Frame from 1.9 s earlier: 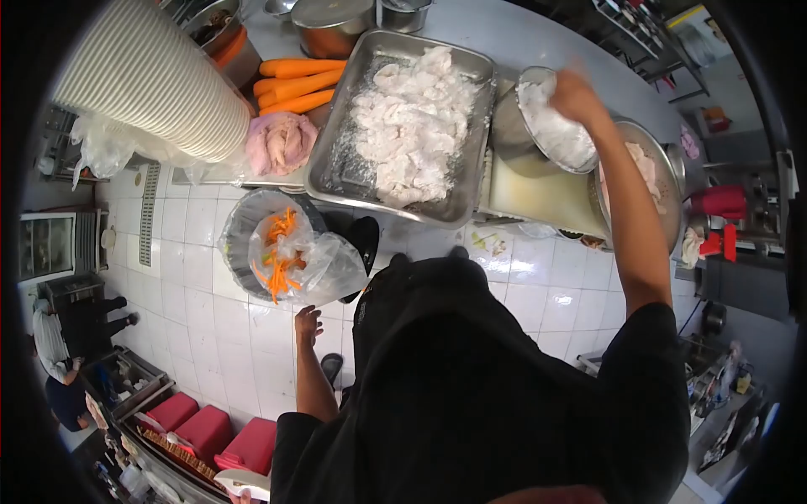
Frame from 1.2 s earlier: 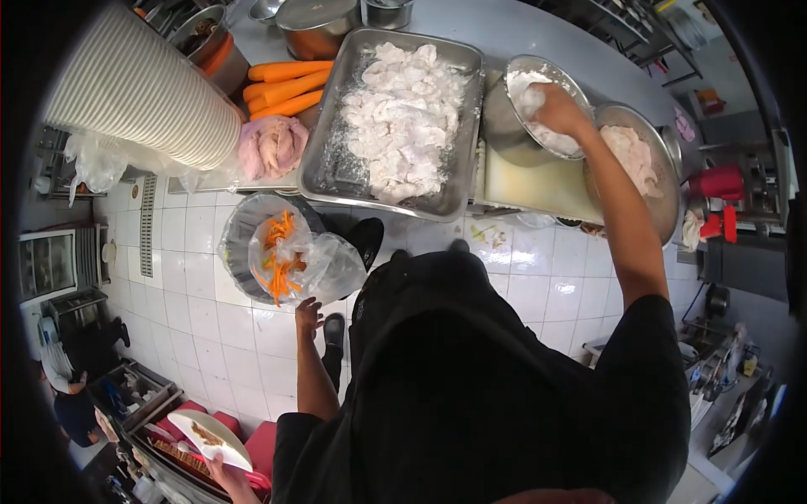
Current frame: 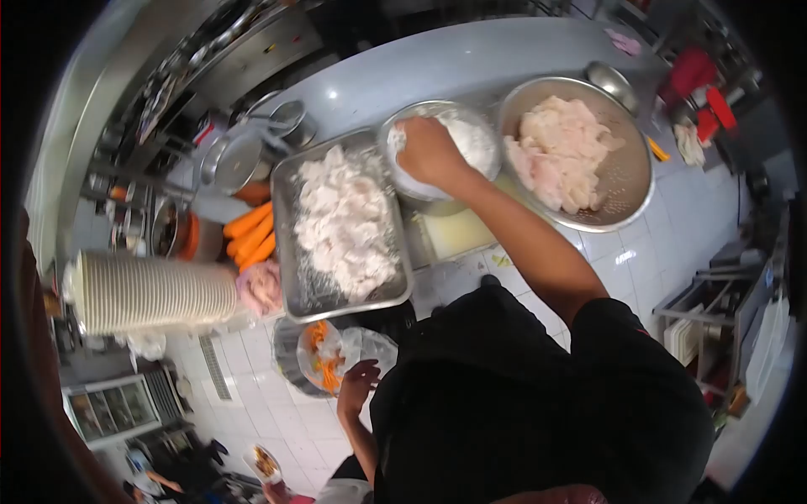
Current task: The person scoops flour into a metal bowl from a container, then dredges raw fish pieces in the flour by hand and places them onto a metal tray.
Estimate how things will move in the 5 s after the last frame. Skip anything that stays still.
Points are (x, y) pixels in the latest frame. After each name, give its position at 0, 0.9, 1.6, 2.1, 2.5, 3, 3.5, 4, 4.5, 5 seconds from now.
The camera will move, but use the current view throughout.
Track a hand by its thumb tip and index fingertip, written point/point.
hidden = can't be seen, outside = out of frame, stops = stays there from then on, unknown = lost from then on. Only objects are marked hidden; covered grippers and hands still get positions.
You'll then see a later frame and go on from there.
raw fish slices: hidden (551, 192) (523, 94) (427, 147) (432, 162) (432, 162) (432, 162) (427, 156) (430, 151) (432, 145)
raw fish slices: hidden hidden hidden (547, 189) (554, 195) (550, 133) (431, 159) hidden hidden hidden
left hand: (373, 370)/(374, 358) (576, 185)/(583, 190) (559, 109)/(559, 101) (458, 134)/(462, 123) (548, 196)/(561, 185) (554, 147)/(555, 128) (414, 145)/(425, 117) (270, 374)/(268, 363) (368, 417)/(365, 411) (365, 410)/(364, 404)
right hand: (407, 152)/(397, 134) (459, 160)/(451, 158) (440, 171)/(434, 166) (448, 189)/(445, 168) (446, 186)/(443, 169) (441, 177)/(441, 164) (450, 148)/(453, 132) (430, 173)/(420, 149) (434, 166)/(423, 146) (438, 163)/(427, 134)

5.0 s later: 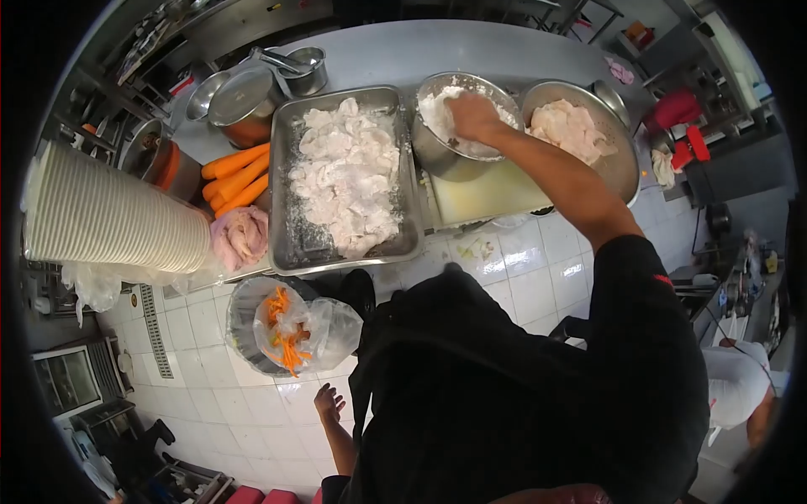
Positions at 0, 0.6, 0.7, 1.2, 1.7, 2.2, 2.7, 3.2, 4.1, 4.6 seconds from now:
left hand: (332, 391)/(329, 384) (330, 389)/(325, 381) (332, 387)/(327, 380) (329, 384)/(323, 377) (332, 387)/(327, 380) (326, 381)/(320, 376) (331, 385)/(327, 378) (329, 382)/(323, 371) (330, 384)/(324, 373) (323, 373)/(318, 365)
right hand: (459, 131)/(451, 104) (455, 134)/(443, 106) (459, 134)/(451, 109) (457, 118)/(445, 100) (461, 107)/(448, 92) (457, 133)/(446, 103) (460, 143)/(449, 116) (463, 125)/(458, 112) (459, 115)/(453, 101) (458, 126)/(438, 109)

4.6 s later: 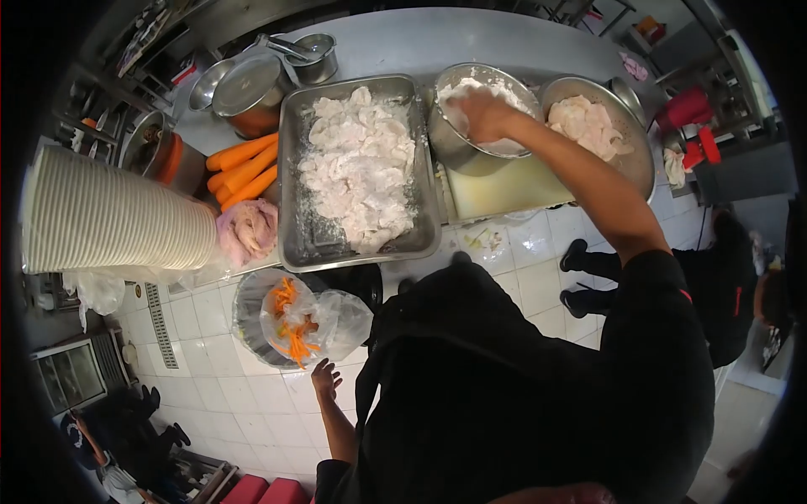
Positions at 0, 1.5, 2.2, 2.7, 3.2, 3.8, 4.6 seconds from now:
raw fish slices: (455, 111) (345, 92) (353, 110) (353, 110) (353, 110) hidden hidden
raw fish slices: hidden hidden (468, 116) (457, 49) hidden hidden hidden
handful of raw fish slices: hidden hidden hidden hidden (599, 180) (587, 185) (617, 116)
left hand: (332, 365)/(326, 357) (329, 364)/(324, 357) (333, 367)/(327, 358) (337, 382)/(331, 374) (293, 331)/(284, 322) (588, 182)/(598, 179) (618, 133)/(620, 119)
right hand: (477, 120)/(456, 101) (342, 103)/(348, 80) (477, 129)/(468, 122) (448, 65)/(441, 56) (435, 88)/(433, 79) (511, 129)/(507, 123) (508, 132)/(508, 114)

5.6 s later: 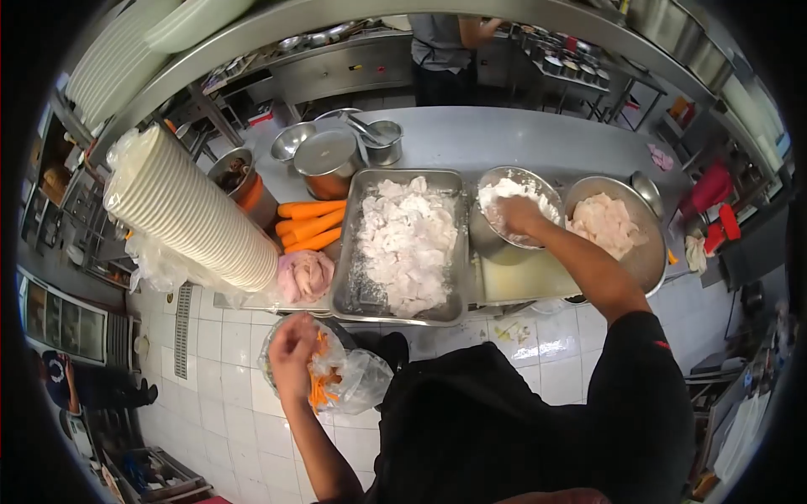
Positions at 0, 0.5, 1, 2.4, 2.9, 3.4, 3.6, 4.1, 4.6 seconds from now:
handful of raw fish slices: (499, 212) (512, 211) (505, 198) (513, 187) (494, 209) (503, 202) (495, 204) (493, 211) (503, 205)
left hand: (309, 331)/(304, 317) (342, 425)/(337, 418) (340, 423)/(336, 416) (345, 426)/(341, 418) (346, 430)/(343, 424) (348, 430)/(345, 424) (349, 425)/(346, 417) stops
right hand: (508, 224)/(501, 205) (521, 207)/(512, 196) (516, 202)/(509, 181) (521, 192)/(517, 177) (505, 219)/(496, 200) (513, 205)/(506, 191) (507, 212)/(497, 191) (511, 227)/(495, 198) (514, 216)/(502, 196)

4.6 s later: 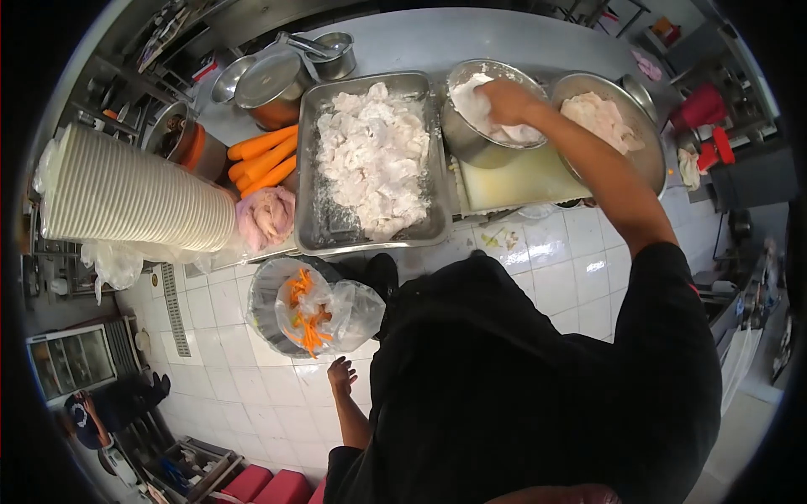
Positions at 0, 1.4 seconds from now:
handful of raw fish slices: (479, 103) (428, 69)
right hand: (493, 114)/(477, 93) (438, 71)/(423, 49)

